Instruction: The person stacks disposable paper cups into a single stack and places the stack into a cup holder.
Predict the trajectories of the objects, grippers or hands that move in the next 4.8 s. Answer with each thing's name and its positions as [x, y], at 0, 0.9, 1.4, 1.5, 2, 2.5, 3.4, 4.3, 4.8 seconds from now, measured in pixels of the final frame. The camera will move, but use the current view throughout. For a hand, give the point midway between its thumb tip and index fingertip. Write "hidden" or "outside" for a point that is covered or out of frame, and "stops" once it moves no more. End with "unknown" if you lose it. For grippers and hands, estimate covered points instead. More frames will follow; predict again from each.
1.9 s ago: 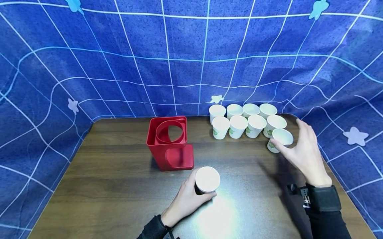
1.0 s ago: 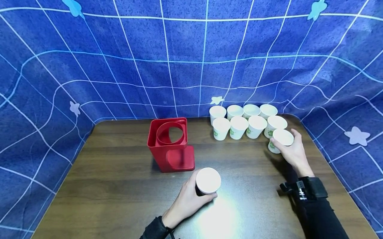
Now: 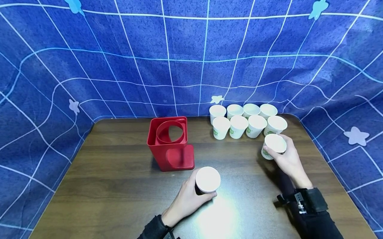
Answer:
white paper cup with green logo: [274, 145] [244, 153] [231, 157] [228, 160] [215, 170] [211, 174] [209, 178] stops
right hand: [269, 140] [237, 149] [224, 155] [220, 157] [208, 168] [203, 171] [201, 177] stops

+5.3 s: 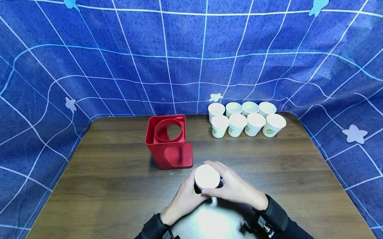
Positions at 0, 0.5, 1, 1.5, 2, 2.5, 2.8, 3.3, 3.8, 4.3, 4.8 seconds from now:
white paper cup with green logo: [274, 124] [274, 124] [274, 124] [274, 124] [274, 124] [274, 124] [274, 124] [274, 124] [272, 135] [264, 146] [253, 149]
right hand: [199, 176] [207, 169] [234, 144] [253, 132] [270, 122] [276, 118] [275, 119] [273, 120] [270, 130] [262, 143] [248, 147]

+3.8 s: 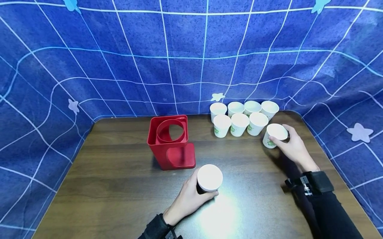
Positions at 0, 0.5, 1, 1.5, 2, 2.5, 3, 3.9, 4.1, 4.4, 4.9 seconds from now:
white paper cup with green logo: [275, 135] [267, 146] [255, 149] [241, 152] [227, 157] [213, 169] [212, 173] [210, 175] stops
right hand: [273, 130] [265, 143] [251, 147] [237, 150] [223, 155] [210, 165] [207, 170] [206, 174] stops

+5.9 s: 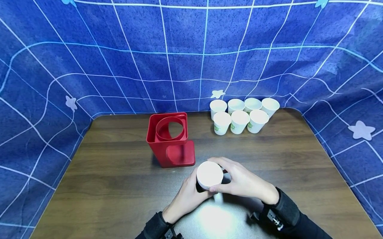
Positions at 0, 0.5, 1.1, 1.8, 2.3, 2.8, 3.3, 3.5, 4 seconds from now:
right hand: [204, 175] [204, 175] [204, 175] [220, 156] [243, 129] [261, 112] [265, 115] [261, 117] [256, 118]

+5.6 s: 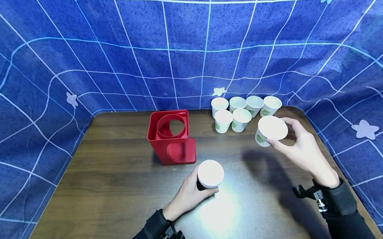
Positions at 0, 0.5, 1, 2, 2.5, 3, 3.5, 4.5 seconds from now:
white paper cup with green logo: [270, 131] [248, 141] [225, 162] [213, 170] [212, 172] stops
right hand: [270, 130] [247, 142] [225, 163] [212, 169] [211, 172] [209, 172] stops

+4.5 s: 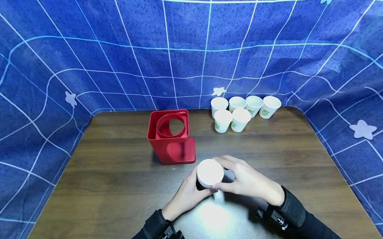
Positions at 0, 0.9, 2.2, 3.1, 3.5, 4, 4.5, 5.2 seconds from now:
white paper cup with green logo: [241, 119] [241, 119] [241, 119] [240, 119] [241, 120] [245, 126] [246, 132] [233, 138]
right hand: [207, 174] [214, 167] [240, 115] [238, 115] [239, 117] [243, 122] [243, 129] [230, 136]

